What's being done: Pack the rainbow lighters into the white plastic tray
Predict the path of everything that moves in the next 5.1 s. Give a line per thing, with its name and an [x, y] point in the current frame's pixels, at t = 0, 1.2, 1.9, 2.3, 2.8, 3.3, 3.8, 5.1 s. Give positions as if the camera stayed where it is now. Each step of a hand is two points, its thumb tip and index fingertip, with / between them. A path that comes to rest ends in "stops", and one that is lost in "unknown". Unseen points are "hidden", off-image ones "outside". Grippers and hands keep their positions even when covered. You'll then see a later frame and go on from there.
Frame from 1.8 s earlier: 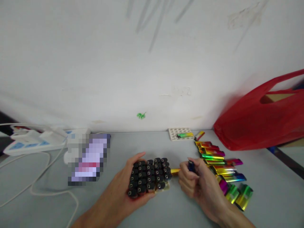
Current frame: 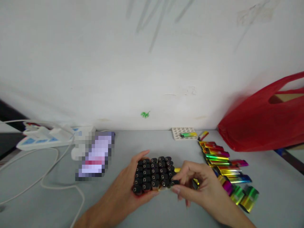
tray filled with rainbow lighters: [153, 175] [152, 174] [156, 138] [157, 129] stops
blue rainbow lighter: [174, 184] hidden hidden hidden [170, 132] stops
white plastic slotted tray: [184, 133] [184, 133] [184, 133] [184, 133] [184, 133] [182, 135] [182, 133] [151, 170]
green rainbow lighter: [189, 134] [189, 134] [189, 134] [189, 134] [187, 135] [185, 136] [183, 137] [179, 163]
left hand: [154, 189]/[148, 153] [150, 186]/[143, 147] [150, 174]/[132, 141] [147, 172]/[134, 142] [148, 175]/[142, 147] [148, 178]/[144, 149] [146, 172]/[143, 147] [146, 165]/[146, 152]
right hand: [171, 192]/[174, 185] [148, 198]/[135, 179] [152, 146]/[144, 131] [154, 136]/[150, 120] [185, 144]/[183, 135] [184, 144]/[181, 137] [185, 138]/[178, 135] [182, 171]/[175, 162]

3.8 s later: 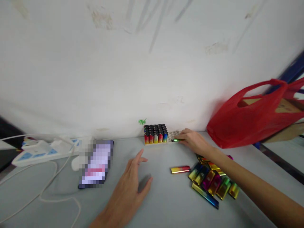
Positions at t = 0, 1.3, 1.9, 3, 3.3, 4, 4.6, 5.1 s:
white plastic slotted tray: [176, 136] [152, 168] [157, 170] [157, 189] [157, 192] [161, 188] stops
green rainbow lighter: [178, 140] [175, 161] [175, 171] [182, 165] [188, 166] [180, 174] [182, 171] [177, 172]
left hand: [147, 175]/[143, 151] [146, 167]/[145, 157] [145, 172]/[151, 159] [153, 191]/[156, 171] [154, 192]/[158, 171] [154, 188]/[158, 173] [153, 189]/[156, 170] [153, 189]/[155, 168]
right hand: [180, 141]/[173, 138] [178, 169]/[171, 162] [176, 175]/[171, 178] [178, 168]/[179, 170] [187, 163]/[187, 177] [180, 165]/[183, 187] [183, 164]/[186, 185] [178, 167]/[170, 178]

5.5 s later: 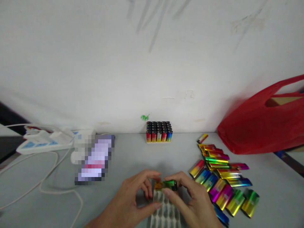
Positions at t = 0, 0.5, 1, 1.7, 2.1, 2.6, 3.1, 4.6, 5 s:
white plastic slotted tray: [165, 209] [167, 213] [169, 207] [166, 204] [166, 205] [166, 205] [165, 205] [165, 201] [165, 201]
green rainbow lighter: [166, 185] [163, 188] [153, 179] stops
gold rainbow lighter: [203, 138] [203, 138] [203, 138] [173, 153] [174, 154] [171, 168] hidden [189, 177] [184, 183]
left hand: [158, 203]/[161, 178] [161, 208]/[163, 196] [159, 211]/[164, 184] [156, 204]/[160, 178] [157, 205]/[161, 179] [157, 204]/[161, 178] [156, 200]/[160, 178] [153, 192]/[157, 173] [153, 192]/[157, 173]
right hand: [165, 189]/[163, 185] [160, 201]/[159, 182] [191, 153]/[197, 141] [180, 170]/[166, 165] [180, 166]/[169, 158] [179, 171]/[169, 166] [173, 179]/[169, 182] [187, 165]/[195, 194] [183, 172]/[190, 199]

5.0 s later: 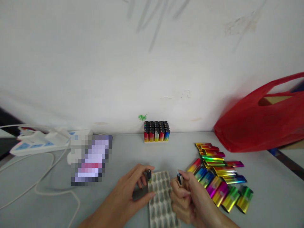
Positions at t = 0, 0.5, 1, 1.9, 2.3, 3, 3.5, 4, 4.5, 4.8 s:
white plastic slotted tray: [162, 199] [162, 200] [162, 200] [164, 207] [164, 210] [164, 204] stops
gold rainbow lighter: [180, 181] [179, 180] [178, 178] [160, 186] [155, 182] [156, 179] stops
red rainbow lighter: [194, 167] [194, 167] [194, 167] [194, 167] [194, 167] [190, 171] [189, 172] [188, 173] [180, 172] [179, 174]
left hand: [150, 191]/[155, 172] [150, 191]/[156, 173] [150, 192]/[155, 173] [154, 198]/[158, 181] [153, 197]/[156, 188] [152, 199]/[156, 176] stops
right hand: [179, 170]/[186, 196] [178, 168]/[185, 195] [177, 166]/[173, 187] [158, 197]/[154, 186] [159, 192]/[153, 179] [186, 166]/[188, 162] [181, 172]/[178, 162] [184, 169]/[185, 168] [182, 171]/[175, 163] [182, 172]/[175, 163]

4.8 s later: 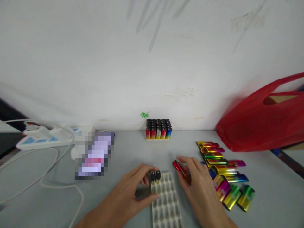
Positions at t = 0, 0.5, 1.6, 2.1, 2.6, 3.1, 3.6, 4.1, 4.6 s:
red rainbow lighter: [181, 170] [185, 170] [188, 177] [185, 181] [182, 180] [181, 183] stops
left hand: [154, 194]/[158, 173] [155, 194]/[159, 174] [155, 195]/[158, 179] [155, 195]/[157, 182] [156, 196]/[158, 182] stops
right hand: [184, 170]/[177, 160] [182, 169]/[175, 164] [185, 160]/[186, 188] [180, 168]/[181, 188] [180, 166]/[178, 185] [177, 169]/[177, 189] stops

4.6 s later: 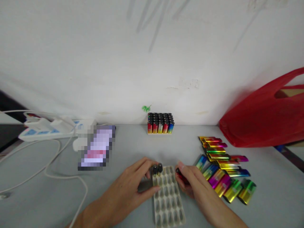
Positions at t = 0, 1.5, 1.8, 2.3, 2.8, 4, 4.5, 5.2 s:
red rainbow lighter: [182, 177] [176, 179] [175, 179] [175, 180] [175, 180] [174, 181] [185, 179] [185, 179]
right hand: [179, 163]/[176, 181] [174, 169]/[178, 193] [173, 170]/[177, 194] [173, 170]/[178, 195] [172, 170]/[176, 194] [172, 171]/[175, 193] [182, 172]/[175, 183] [180, 176]/[177, 183]

